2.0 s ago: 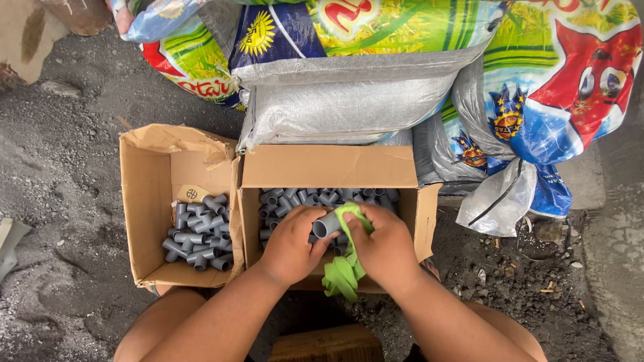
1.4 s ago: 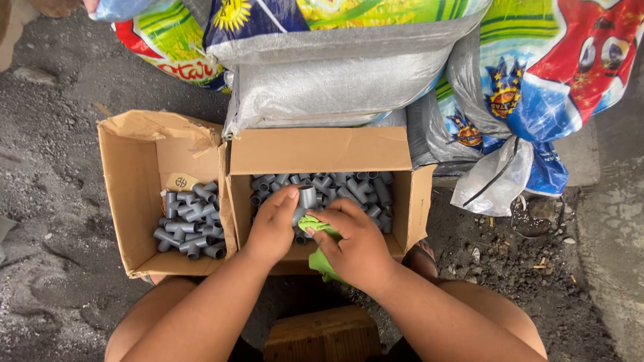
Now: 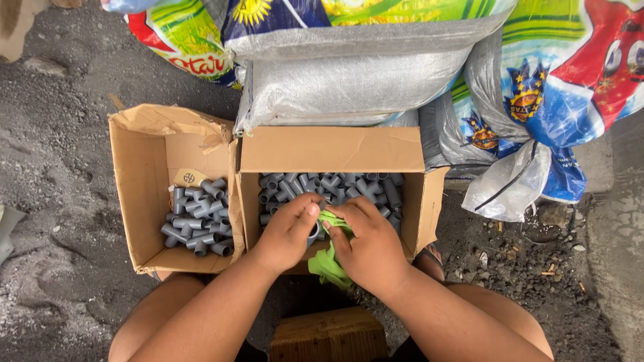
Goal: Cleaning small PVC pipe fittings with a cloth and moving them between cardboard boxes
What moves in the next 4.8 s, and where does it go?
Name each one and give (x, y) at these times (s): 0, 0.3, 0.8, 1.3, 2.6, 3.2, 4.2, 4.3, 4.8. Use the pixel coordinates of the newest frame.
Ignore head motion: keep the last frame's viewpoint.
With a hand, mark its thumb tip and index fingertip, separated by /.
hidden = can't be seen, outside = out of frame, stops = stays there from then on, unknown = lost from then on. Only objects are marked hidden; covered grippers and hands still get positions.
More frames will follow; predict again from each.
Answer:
green cloth: (329, 253) (324, 252) (313, 262) (333, 277) (324, 277) (315, 283) (321, 294) (322, 292) (323, 280)
gray PVC tee fitting: (317, 221) (317, 221) (299, 230) (315, 234) (312, 250) (301, 247) (302, 252) (315, 245) (308, 250)
left hand: (310, 200)/(326, 204) (315, 208)/(327, 201) (277, 199)/(305, 208) (311, 225)/(308, 227) (300, 231)/(304, 224) (276, 238)/(296, 245) (302, 243)/(304, 238) (306, 243)/(309, 242) (300, 241)/(309, 247)
right hand: (333, 223)/(330, 207) (330, 229)/(329, 209) (313, 242)/(309, 223) (339, 239)/(337, 223) (327, 271)/(317, 251) (324, 270)/(313, 254) (329, 262)/(331, 257) (324, 288)/(315, 286) (330, 247)/(326, 229)

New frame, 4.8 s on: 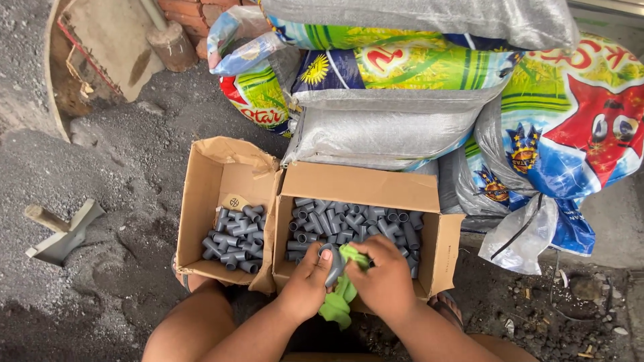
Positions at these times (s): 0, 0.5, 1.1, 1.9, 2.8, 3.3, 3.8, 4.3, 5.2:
green cloth: (342, 289) (334, 284) (335, 278) (340, 270) (331, 277) (334, 274) (338, 274) (334, 274) (447, 233)
gray PVC tee fitting: (332, 262) (334, 253) (328, 243) (333, 244) (333, 242) (331, 248) (331, 253) (324, 256) hidden
left hand: (327, 251)/(333, 263) (328, 243)/(326, 261) (331, 243)/(331, 244) (335, 248)/(338, 228) (317, 235)/(325, 246) (317, 236)/(324, 242) (316, 237)/(330, 239) (312, 239)/(323, 257) (295, 252)/(284, 244)
right hand: (352, 261)/(350, 243) (338, 279)/(334, 264) (345, 245)/(342, 234) (347, 243)/(345, 231) (330, 266)/(329, 257) (345, 251)/(346, 239) (348, 255)/(349, 245) (330, 270)/(329, 261) (482, 216)/(496, 212)

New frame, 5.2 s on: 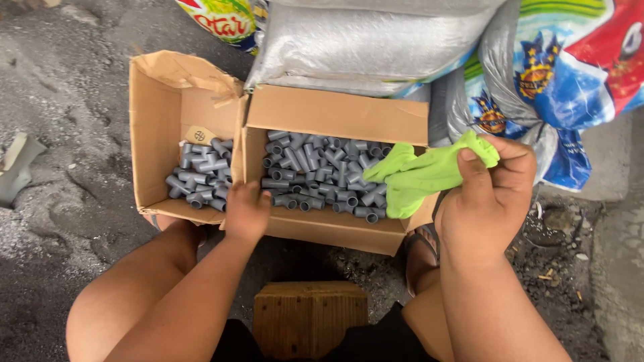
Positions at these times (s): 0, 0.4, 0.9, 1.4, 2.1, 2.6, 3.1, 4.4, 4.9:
green cloth: (428, 173) (452, 203) (453, 193) (433, 199) (361, 202) (327, 170) (324, 158) (319, 152) (310, 162)
gray PVC tee fitting: hidden hidden hidden (360, 187) (299, 194) (299, 166) (310, 160) (305, 150) (300, 141)
left hand: (267, 192)/(255, 184) (340, 205)/(335, 190) (360, 189)/(354, 165) (356, 186)/(357, 194) (294, 178)/(301, 185) (303, 146)/(306, 156) (315, 136)/(318, 143) (300, 138)/(307, 135) (307, 144)/(303, 139)
right hand: (471, 153)/(487, 147) (510, 175)/(530, 164) (492, 195)/(499, 182) (463, 198)/(470, 179) (375, 179)/(372, 164) (338, 160)/(344, 141) (329, 161)/(331, 144) (328, 144)/(330, 130) (311, 157)/(328, 159)

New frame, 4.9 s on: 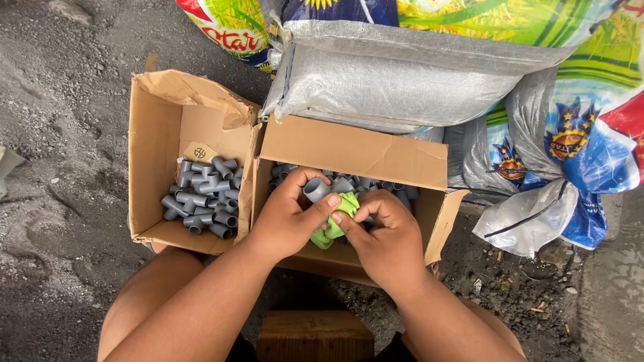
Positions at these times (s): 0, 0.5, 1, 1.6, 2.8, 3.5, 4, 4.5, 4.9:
green cloth: (336, 218) (335, 216) (327, 216) (321, 212) (328, 217) (329, 213) (330, 204) (335, 217) (343, 235)
gray PVC tee fitting: (324, 192) (315, 198) (313, 202) (307, 202) (316, 198) (314, 197) (308, 196) (313, 208) (319, 228)
left hand: (333, 197)/(327, 188) (321, 187)/(324, 186) (308, 178)/(318, 187) (304, 176)/(310, 185) (313, 181)/(319, 184) (324, 192)/(325, 185) (316, 185)/(317, 184) (324, 199)/(324, 195) (327, 221)/(326, 215)
right hand: (338, 214)/(356, 217) (347, 205)/(350, 201) (336, 210)/(340, 190) (320, 224)/(327, 190) (331, 220)/(344, 183) (307, 239)/(334, 181) unknown

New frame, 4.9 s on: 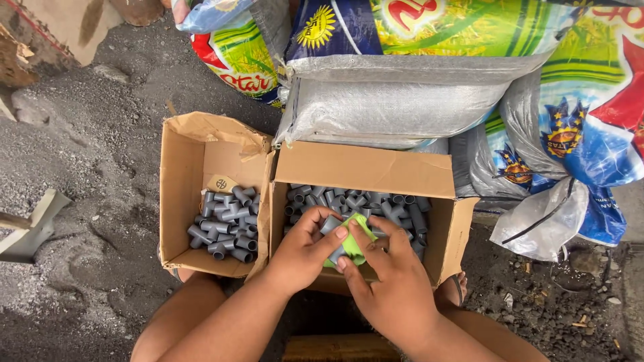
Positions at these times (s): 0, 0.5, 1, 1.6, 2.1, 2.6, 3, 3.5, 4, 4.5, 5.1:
green cloth: (355, 238) (342, 224) (334, 227) (324, 240) (328, 236) (317, 238) (309, 240) (318, 234) (328, 232) (339, 229) (327, 237)
gray PVC tee fitting: (334, 236) (324, 220) (317, 215) (325, 217) (317, 219) (328, 212) (322, 211) (325, 208) (315, 229) (324, 223) (334, 216)
left hand: (341, 229)/(339, 224) (335, 209)/(331, 206) (309, 189)/(322, 200) (316, 199)/(324, 208) (315, 194)/(324, 206) (308, 195)/(321, 205) (304, 193)/(316, 205) (304, 192)/(319, 200) (314, 197)/(321, 204) (319, 202)/(325, 208) (320, 202)/(327, 208)
right hand: (344, 263)/(353, 224) (341, 234)/(352, 194) (335, 225)/(337, 192) (329, 238)/(325, 209) (332, 233)/(342, 198) (319, 249)/(315, 218) (316, 245)/(313, 217) (318, 239)/(319, 222) (334, 224)/(336, 214) (344, 219)/(349, 215) (327, 242)/(332, 232)

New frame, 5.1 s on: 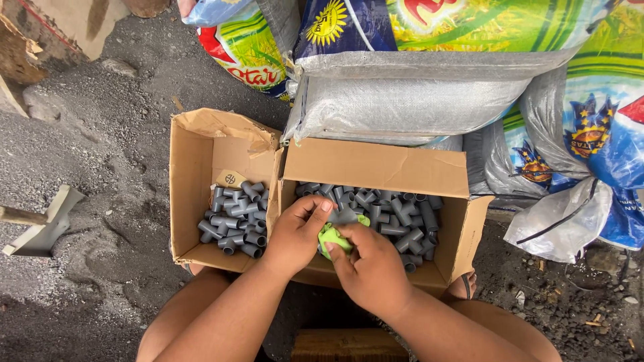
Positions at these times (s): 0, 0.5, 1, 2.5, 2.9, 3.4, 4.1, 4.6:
green cloth: (334, 239) (342, 231) (337, 238) (359, 258) (348, 271) (358, 267) (367, 265) (362, 250)
gray PVC tee fitting: (341, 218) (324, 237) (315, 229) (335, 240) (327, 244) (345, 230) (349, 233) (337, 217)
left hand: (327, 204)/(334, 209) (332, 214)/(338, 208) (330, 227)/(332, 218) (349, 239)/(349, 223) (323, 254)/(323, 222) outside (290, 281)/(277, 267) (346, 225)/(342, 211)
right hand: (334, 245)/(339, 235) (342, 233)/(350, 221) (342, 233)/(345, 212) (365, 234)/(361, 212) (345, 265)/(334, 261) (363, 228)/(358, 225) (369, 228)/(367, 224) (359, 218)/(356, 208)

